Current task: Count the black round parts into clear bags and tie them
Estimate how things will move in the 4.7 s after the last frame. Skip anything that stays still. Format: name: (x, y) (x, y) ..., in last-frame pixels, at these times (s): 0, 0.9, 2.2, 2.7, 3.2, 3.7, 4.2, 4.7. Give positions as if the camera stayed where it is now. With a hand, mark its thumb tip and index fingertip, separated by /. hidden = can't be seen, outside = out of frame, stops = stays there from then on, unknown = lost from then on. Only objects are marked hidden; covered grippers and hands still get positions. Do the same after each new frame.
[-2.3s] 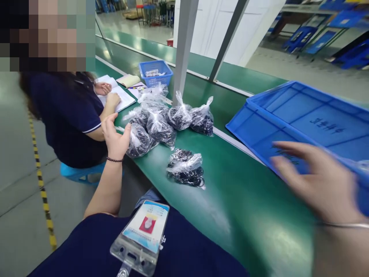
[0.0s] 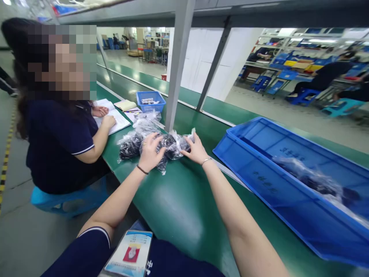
large bag of black parts: (187, 144) (182, 155) (199, 221) (199, 230) (218, 236) (255, 251) (266, 259) (233, 241)
round knotted bag of black parts: (157, 152) (164, 167) stops
oval knotted bag of black parts: (130, 146) (133, 147) (138, 149) stops
labelled clear bag with few parts: hidden hidden (151, 119) (169, 116) (175, 140) (165, 133) (164, 138) (164, 138)
large blue plastic crate: (294, 185) (294, 185) (294, 185) (294, 185) (294, 185) (294, 185) (294, 185) (307, 176)
left hand: (163, 145)/(161, 136) (128, 147)/(127, 142) (144, 127)/(147, 116) (158, 106)/(159, 103) (176, 126)/(171, 130) (161, 122)/(167, 121) (168, 130)/(177, 125) (278, 182)/(301, 178)
right hand: (182, 150)/(185, 138) (202, 139)/(199, 139) (202, 194)/(201, 196) (221, 220)/(219, 211) (239, 238)/(234, 234) (267, 232)/(269, 225) (279, 237)/(281, 233) (223, 214)/(223, 209)

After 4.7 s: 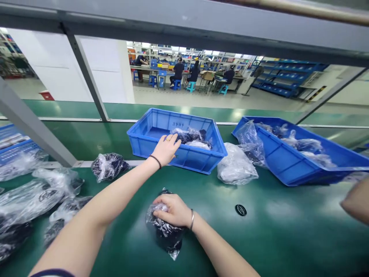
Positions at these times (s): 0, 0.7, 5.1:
large bag of black parts: (166, 227) (166, 228) (187, 136)
large blue plastic crate: (177, 141) (176, 133) (177, 143)
left hand: (172, 153)/(178, 143) (173, 161)/(175, 164) unknown
right hand: (152, 212)/(152, 205) (161, 202)/(161, 198) (176, 158)/(182, 157)

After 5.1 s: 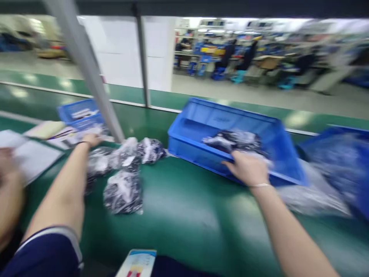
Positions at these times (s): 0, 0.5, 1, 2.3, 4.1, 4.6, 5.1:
clear bag with numbered label: hidden hidden (191, 223) (201, 195) (245, 202) (241, 182) (238, 163)
large blue plastic crate: (234, 145) (235, 137) (234, 135) (229, 135) (222, 157) stops
right hand: (228, 161)/(236, 163) (234, 176)/(232, 180) (235, 178)/(230, 181) (241, 150)/(244, 140) (263, 194)/(273, 178) unknown

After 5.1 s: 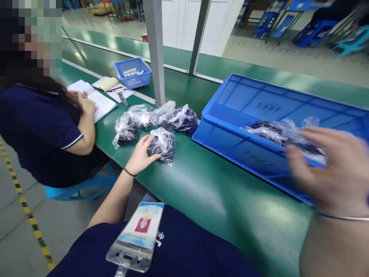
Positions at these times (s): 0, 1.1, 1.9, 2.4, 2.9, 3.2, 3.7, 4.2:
round knotted bag of black parts: (162, 145) (164, 158) (198, 165) (198, 168) (195, 168) (196, 168) (198, 171) (204, 164)
oval knotted bag of black parts: (127, 129) (128, 134) (157, 165) (171, 168) (164, 167) stops
labelled clear bag with few parts: (163, 115) (163, 115) (163, 115) (163, 115) (166, 115) (161, 125) (165, 128) (145, 144)
left hand: (159, 152)/(156, 138) (124, 132)/(123, 131) (152, 159)/(155, 156) (167, 172)/(176, 162) (168, 133)/(167, 131) (162, 135)/(160, 135) (165, 127)/(163, 125) (143, 144)/(140, 142)
right hand: (263, 150)/(270, 136) (172, 153)/(169, 145) (212, 149)/(212, 143) (195, 161)/(195, 147) (193, 168)/(189, 155) (194, 168)/(191, 156) (202, 167)/(201, 156) (223, 156)/(224, 142)

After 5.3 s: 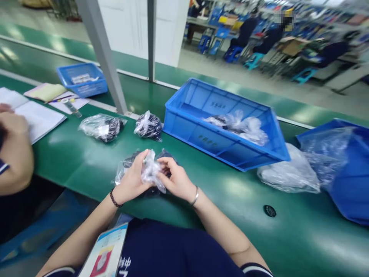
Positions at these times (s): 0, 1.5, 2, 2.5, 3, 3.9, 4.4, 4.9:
small knotted bag of black parts: (149, 126) (149, 126) (146, 133) (113, 137) (223, 93) hidden hidden hidden
large blue plastic crate: (225, 125) (237, 131) (235, 129) (233, 127) (229, 128) (225, 121) (217, 121) (217, 121)
black round part: (269, 211) (269, 211) (269, 211) (269, 211) (269, 211) (269, 211) (268, 203) hidden
left hand: (153, 177)/(154, 158) (157, 96)/(156, 91) (136, 119)/(134, 119) (117, 116)/(105, 118) (244, 62)/(258, 46) (237, 105)/(247, 91) unknown
right hand: (159, 173)/(156, 163) (258, 139)/(258, 142) unknown

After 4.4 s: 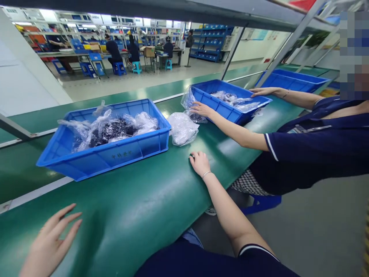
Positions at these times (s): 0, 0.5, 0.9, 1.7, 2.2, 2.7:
empty clear plastic bag: hidden hidden hidden (175, 142) (165, 161) (162, 178)
right hand: (192, 156)/(192, 154) (186, 154)/(187, 154) (185, 140)/(184, 141) (179, 131)/(179, 134) (184, 132)/(187, 136) unknown

